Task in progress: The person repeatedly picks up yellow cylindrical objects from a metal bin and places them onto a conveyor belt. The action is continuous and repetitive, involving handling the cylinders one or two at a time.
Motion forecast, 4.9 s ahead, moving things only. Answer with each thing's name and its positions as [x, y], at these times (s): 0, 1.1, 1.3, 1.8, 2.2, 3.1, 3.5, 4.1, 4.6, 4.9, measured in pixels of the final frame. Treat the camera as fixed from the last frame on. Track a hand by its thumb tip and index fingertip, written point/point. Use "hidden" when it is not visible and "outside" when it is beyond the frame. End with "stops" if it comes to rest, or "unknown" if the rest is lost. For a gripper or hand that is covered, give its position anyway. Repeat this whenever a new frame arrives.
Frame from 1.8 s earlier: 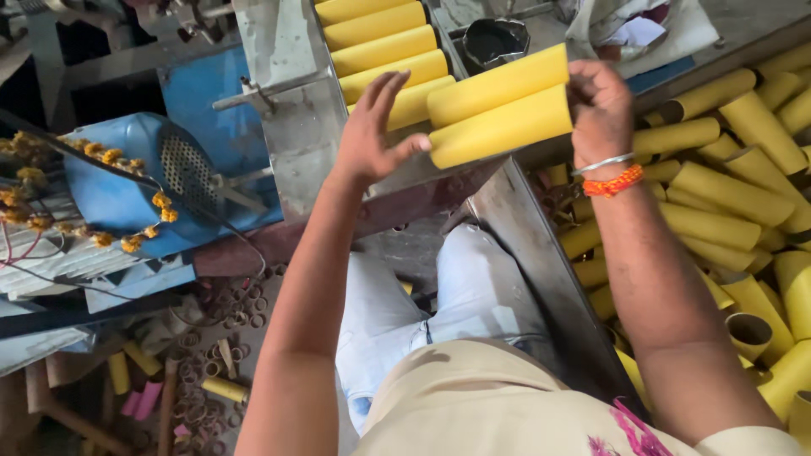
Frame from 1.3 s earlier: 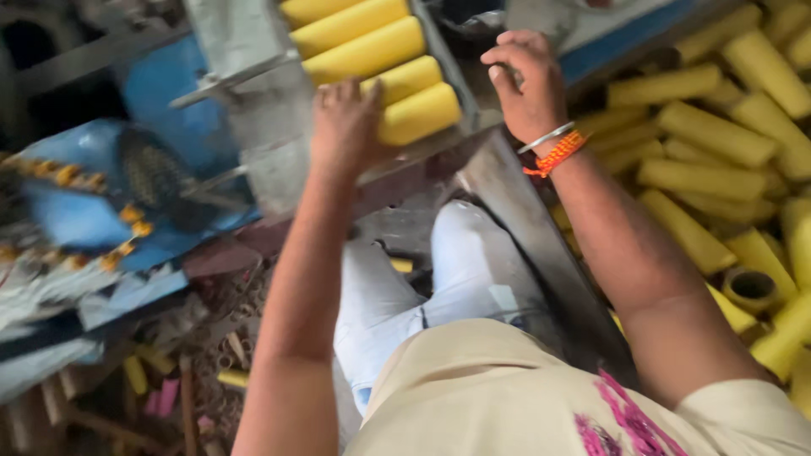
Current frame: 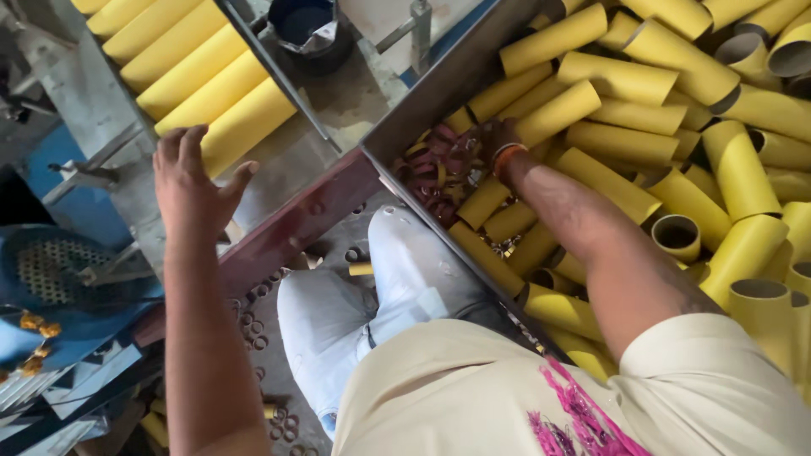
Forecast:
pair of yellow cardboard tubes: [228, 114] [217, 115] [182, 76] [182, 76] [182, 76] [182, 76] [182, 76] [182, 76] hidden hidden
pair of yellow cardboard tubes: [542, 111] [411, 68] [338, 82] [298, 120] [280, 117] [227, 98] [229, 98] [211, 101] [170, 66] [170, 66]
pair of yellow cardboard tubes: hidden hidden hidden hidden hidden [592, 154] [600, 146] [531, 107] [266, 115] [276, 121]
left hand: [250, 169]/[203, 134] [229, 145]/[189, 125] [226, 155]/[179, 114] [245, 154]/[224, 121] [261, 151]/[219, 119] [251, 162]/[221, 133] [248, 161]/[217, 134] [211, 142]/[206, 144] [274, 177]/[190, 107] [278, 178]/[224, 123]
right hand: [479, 160]/[476, 145] [456, 4]/[463, 2] [351, 27]/[359, 23] [273, 55]/[276, 46] [300, 47]/[303, 46] [528, 173]/[540, 159] [525, 159]/[530, 133] [558, 72]/[557, 53] [264, 73]/[254, 59] [416, 73]/[419, 61]

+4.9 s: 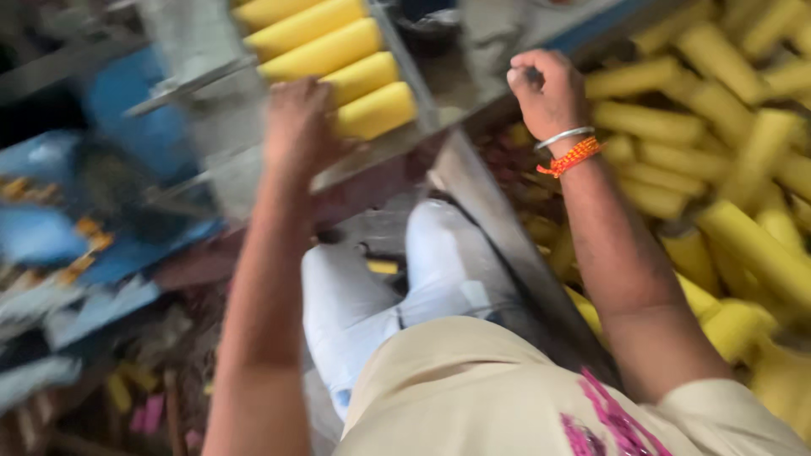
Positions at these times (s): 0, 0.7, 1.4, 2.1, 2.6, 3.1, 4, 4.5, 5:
pair of yellow cardboard tubes: [361, 98] [327, 94] [327, 70] [299, 23] stops
pair of yellow cardboard tubes: hidden [648, 137] [594, 134] [417, 75] [360, 95] [343, 93] [334, 64] [323, 68] [310, 34]
pair of yellow cardboard tubes: hidden hidden hidden hidden hidden [661, 160] [607, 88] [450, 53] [363, 98]
left hand: [360, 148]/[326, 85] [336, 132]/[308, 93] [319, 105]/[310, 102] [337, 98]/[299, 60] [358, 140]/[332, 90] [337, 131]/[314, 86] [346, 110]/[316, 73] [318, 93]/[316, 98] [373, 139]/[317, 60]
right hand: [511, 80]/[515, 70] [613, 143]/[626, 119] [639, 121]/[659, 103] [460, 39]/[461, 6] [499, 105]/[503, 95] [642, 188]/[671, 172] [661, 79]/[682, 45] [517, 9]/outside [402, 54]/[393, 30]

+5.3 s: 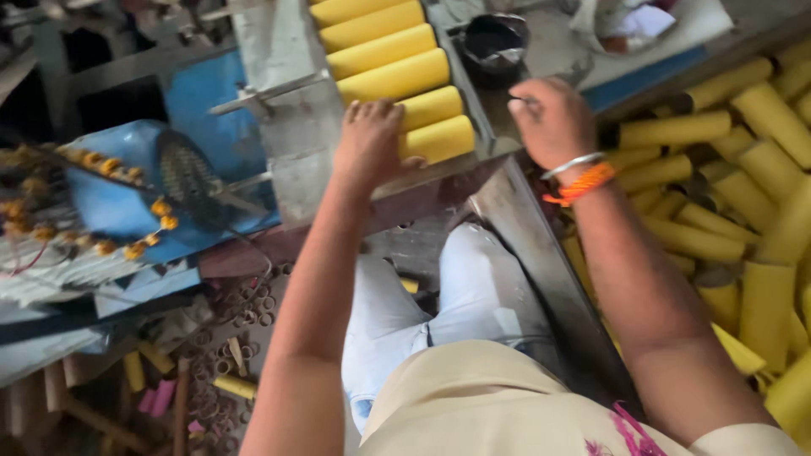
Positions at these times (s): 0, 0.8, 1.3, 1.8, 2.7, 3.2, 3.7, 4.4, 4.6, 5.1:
pair of yellow cardboard tubes: [424, 127] [426, 108] [417, 89] [393, 84] [363, 44] [363, 44] [363, 44] hidden hidden hidden
yellow cardboard tube: hidden hidden hidden [611, 79] [412, 118] [397, 106] [400, 109] [412, 71] stops
yellow cardboard tube: hidden hidden hidden [618, 141] [567, 25] hidden hidden [419, 114] [410, 109] [379, 112]
yellow cardboard tube: hidden hidden hidden hidden hidden hidden hidden [599, 200] [580, 206] [607, 200]
left hand: [422, 166]/[400, 105] [403, 136]/[389, 95] [409, 128]/[389, 87] [402, 109]/[384, 81] [410, 136]/[398, 103] [406, 133]/[389, 103] [409, 130]/[386, 91] [410, 145]/[394, 99] [404, 136]/[390, 96] [309, 223]/[286, 214]
right hand: [520, 106]/[520, 96] [569, 246]/[576, 233] [551, 236]/[542, 232] [706, 98]/[728, 60] outside unknown

